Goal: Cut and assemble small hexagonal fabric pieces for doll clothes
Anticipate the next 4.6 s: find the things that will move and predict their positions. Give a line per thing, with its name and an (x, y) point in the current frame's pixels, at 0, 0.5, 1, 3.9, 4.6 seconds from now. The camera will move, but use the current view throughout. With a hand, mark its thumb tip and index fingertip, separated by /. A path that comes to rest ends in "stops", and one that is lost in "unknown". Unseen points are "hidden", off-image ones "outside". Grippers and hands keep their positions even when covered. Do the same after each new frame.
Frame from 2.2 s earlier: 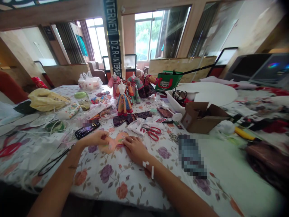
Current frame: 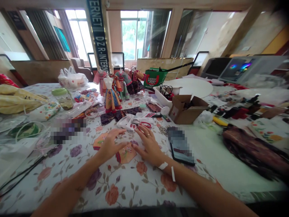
right hand: (134, 143)/(134, 129) (142, 135)/(138, 120) (138, 147)/(131, 129) (143, 128)/(145, 127) (143, 119)/(141, 118)

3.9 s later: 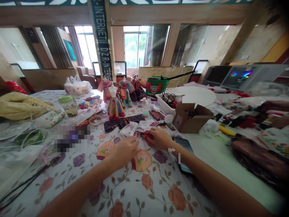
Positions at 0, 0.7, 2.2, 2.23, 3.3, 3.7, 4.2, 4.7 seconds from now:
orange hexagonal fabric piece: (141, 160) (141, 160) (135, 144) (135, 143) (135, 158) (134, 157) stops
red-handled scissors: (144, 134) (144, 128) stops
left hand: (140, 149)/(142, 147) (133, 144)/(134, 143) (130, 143)/(132, 133) (129, 143)/(132, 133) (129, 159)/(127, 159) (126, 151)/(129, 149) (146, 190)/(141, 168) (149, 191)/(142, 165)
right hand: (146, 137)/(149, 136) (146, 127)/(144, 126) (140, 142)/(140, 146) (140, 143)/(139, 146) (143, 156)/(141, 156) (146, 155)/(141, 155) (144, 163)/(140, 161) (143, 163)/(139, 158)

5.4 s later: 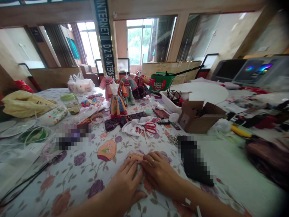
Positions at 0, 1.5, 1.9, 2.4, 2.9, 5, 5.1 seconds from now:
left hand: (146, 197)/(143, 169) (134, 194)/(139, 168) (135, 195)/(139, 168) (132, 192)/(135, 169) (98, 122)/(100, 120) (160, 153)/(161, 157) (159, 154)/(161, 158)
right hand: (145, 171)/(139, 165) (150, 172)/(143, 164) (150, 174)/(142, 162) (152, 172)/(143, 160) (149, 170)/(143, 155) (138, 133)/(136, 132) (138, 132)/(136, 132)

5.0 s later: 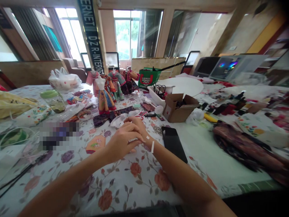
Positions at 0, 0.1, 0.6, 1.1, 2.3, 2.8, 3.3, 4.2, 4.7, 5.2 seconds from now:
red-handled scissors: (134, 119) (134, 119) (134, 119) (134, 119) (138, 112) (139, 118) (128, 136) (121, 144) (133, 140) (130, 144)
white tape strip: (141, 140) (143, 142) (141, 146) (140, 148) (113, 136) (115, 139) (115, 142) (120, 141) (124, 146) (125, 147)
left hand: (142, 140)/(144, 143) (142, 140)/(143, 144) (139, 147)/(141, 149) (138, 148)/(140, 153) (113, 135)/(112, 135) (115, 136)/(114, 135) (114, 141)/(114, 142) (118, 137)/(118, 137) (122, 145)/(122, 146) (124, 149)/(124, 144)
right hand: (126, 126)/(123, 125) (126, 125)/(124, 125) (124, 125)/(123, 126) (124, 126)/(122, 129) (141, 114)/(141, 112) (139, 120)/(141, 116) (130, 133)/(126, 141) (123, 148)/(122, 141) (128, 147)/(130, 149) (126, 152)/(130, 153)

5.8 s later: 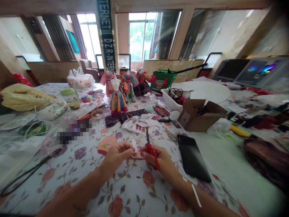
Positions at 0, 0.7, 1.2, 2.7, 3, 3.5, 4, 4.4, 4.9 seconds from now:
red-handled scissors: (150, 148) (145, 157) (144, 158) stops
white tape strip: (135, 147) (138, 144) (136, 144) (135, 143) (134, 143) (134, 142) stops
left hand: (135, 148)/(134, 151) (138, 145)/(136, 146) (136, 146)/(134, 147) (135, 146)/(133, 147) (136, 146)/(134, 147) (134, 144)/(134, 146) (133, 141)/(132, 143) stops
right hand: (141, 152)/(141, 153) (141, 162)/(141, 168) (139, 167)/(144, 171) (137, 165)/(143, 169) (137, 165)/(144, 170) (137, 163)/(143, 168) (136, 163)/(145, 169) stops

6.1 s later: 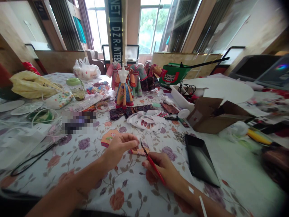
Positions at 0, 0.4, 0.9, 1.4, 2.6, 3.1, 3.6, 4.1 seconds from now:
red-handled scissors: (148, 156) (147, 156) (148, 156) (148, 156) (148, 155) (152, 149) (149, 149) (149, 153)
white tape strip: (139, 140) (139, 140) (139, 141) (139, 142) (140, 143) (133, 131) (139, 142) (142, 147)
left hand: (139, 142)/(138, 142) (139, 143)/(138, 142) (139, 143)/(138, 143) (140, 144)/(139, 144) (140, 146)/(140, 145) (132, 131)/(132, 127) (137, 140)/(140, 126) (137, 143)/(145, 129)
right hand: (141, 164)/(150, 167) (141, 163)/(149, 167) (140, 163)/(149, 167) (141, 164)/(151, 168) (141, 162)/(148, 167) (149, 151)/(157, 157) (151, 154)/(153, 148) (152, 158)/(151, 155)

